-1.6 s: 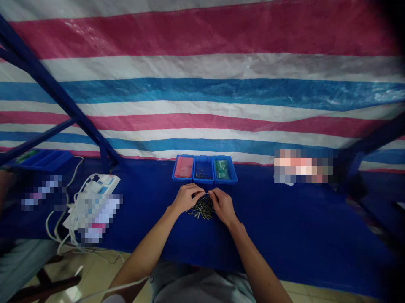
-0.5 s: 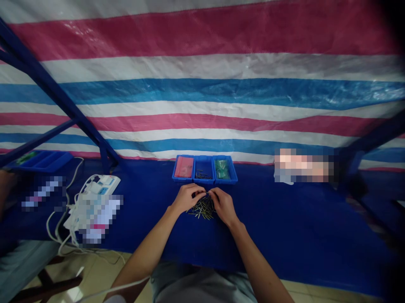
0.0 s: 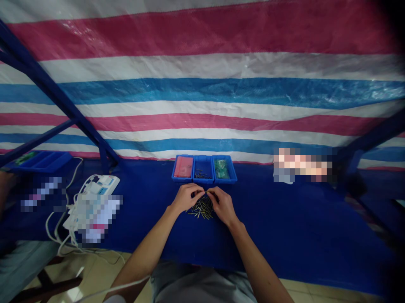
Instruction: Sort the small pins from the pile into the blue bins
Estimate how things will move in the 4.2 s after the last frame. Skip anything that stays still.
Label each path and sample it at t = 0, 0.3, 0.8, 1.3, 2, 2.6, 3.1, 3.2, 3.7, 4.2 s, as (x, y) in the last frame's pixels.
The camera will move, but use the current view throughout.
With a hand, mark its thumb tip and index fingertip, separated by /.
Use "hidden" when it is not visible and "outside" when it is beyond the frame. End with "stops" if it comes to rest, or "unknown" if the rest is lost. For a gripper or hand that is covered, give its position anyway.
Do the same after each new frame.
right hand: (209, 193)/(206, 193) (208, 193)/(206, 192) (208, 193)/(205, 195) (210, 192)/(207, 194) (209, 194)/(207, 198) (208, 194)/(205, 195) (209, 192)/(210, 201) (209, 192)/(211, 202) (209, 193)/(206, 194) (209, 192)/(211, 200)

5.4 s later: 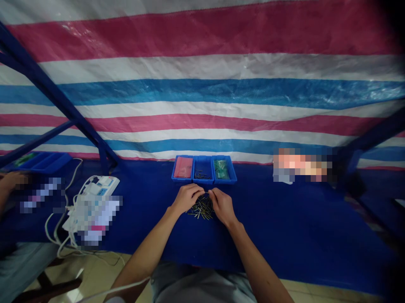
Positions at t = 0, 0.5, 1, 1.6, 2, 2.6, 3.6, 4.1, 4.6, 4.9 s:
left hand: (204, 192)/(205, 193) (204, 192)/(205, 193) (203, 191)/(205, 193) (197, 185)/(198, 186) (194, 179)/(192, 175) (197, 187)/(199, 185) (202, 192)/(202, 192) (204, 194)/(206, 193) (204, 194)/(204, 193) (203, 194)/(202, 194)
right hand: (210, 192)/(211, 200) (211, 191)/(212, 200) (212, 192)/(209, 194) (213, 191)/(212, 193) (216, 190)/(214, 191) (219, 196)/(216, 195) (218, 191)/(215, 191) (206, 197)/(204, 194) stops

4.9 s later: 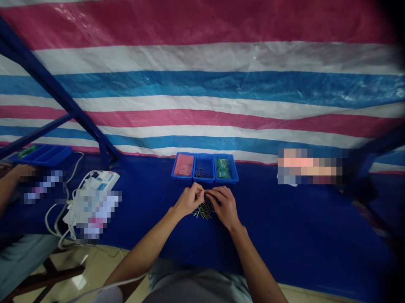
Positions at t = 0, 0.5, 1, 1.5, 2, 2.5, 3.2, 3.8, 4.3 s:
right hand: (209, 195)/(206, 191) (211, 195)/(208, 191) (210, 195)/(205, 191) (210, 194)/(208, 198) (211, 194)/(214, 205) (211, 194)/(208, 193) (212, 194)/(209, 194) (211, 194)/(208, 194) (210, 194)/(207, 190)

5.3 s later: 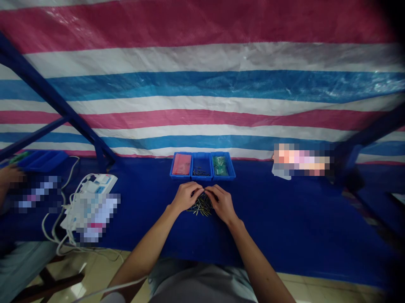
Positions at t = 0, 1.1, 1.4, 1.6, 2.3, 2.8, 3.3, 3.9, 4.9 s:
left hand: (203, 190)/(203, 192) (202, 189)/(195, 198) (203, 189)/(199, 197) (204, 190)/(203, 194) (202, 189)/(203, 191) (203, 189)/(201, 193) (203, 189)/(195, 198) (203, 189)/(204, 193) (195, 181)/(195, 183)
right hand: (207, 192)/(204, 190) (206, 193)/(202, 192) (206, 193)/(202, 192) (207, 192)/(203, 192) (208, 191)/(204, 190) (207, 193)/(203, 192) (206, 193)/(203, 193) (207, 192)/(203, 191) (216, 172)/(214, 170)

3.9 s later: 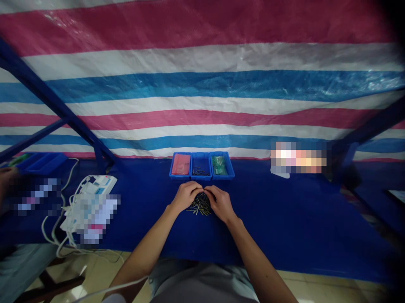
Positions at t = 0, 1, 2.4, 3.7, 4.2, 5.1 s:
left hand: (203, 189)/(203, 192) (195, 181)/(195, 182) (194, 192)/(193, 192) (197, 186)/(196, 187) (197, 186)/(196, 187) (183, 188)/(182, 188)
right hand: (206, 192)/(203, 191) (215, 172)/(213, 170) (200, 182)/(199, 186) (214, 183)/(212, 184) (211, 185)/(208, 184) (193, 183)/(192, 184)

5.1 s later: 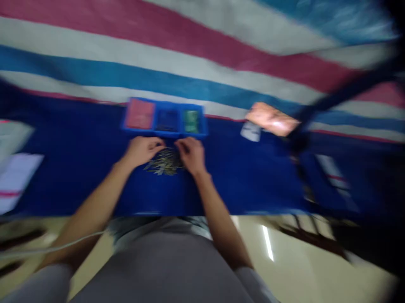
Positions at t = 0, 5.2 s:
left hand: (166, 150)/(165, 149) (183, 147)/(182, 147)

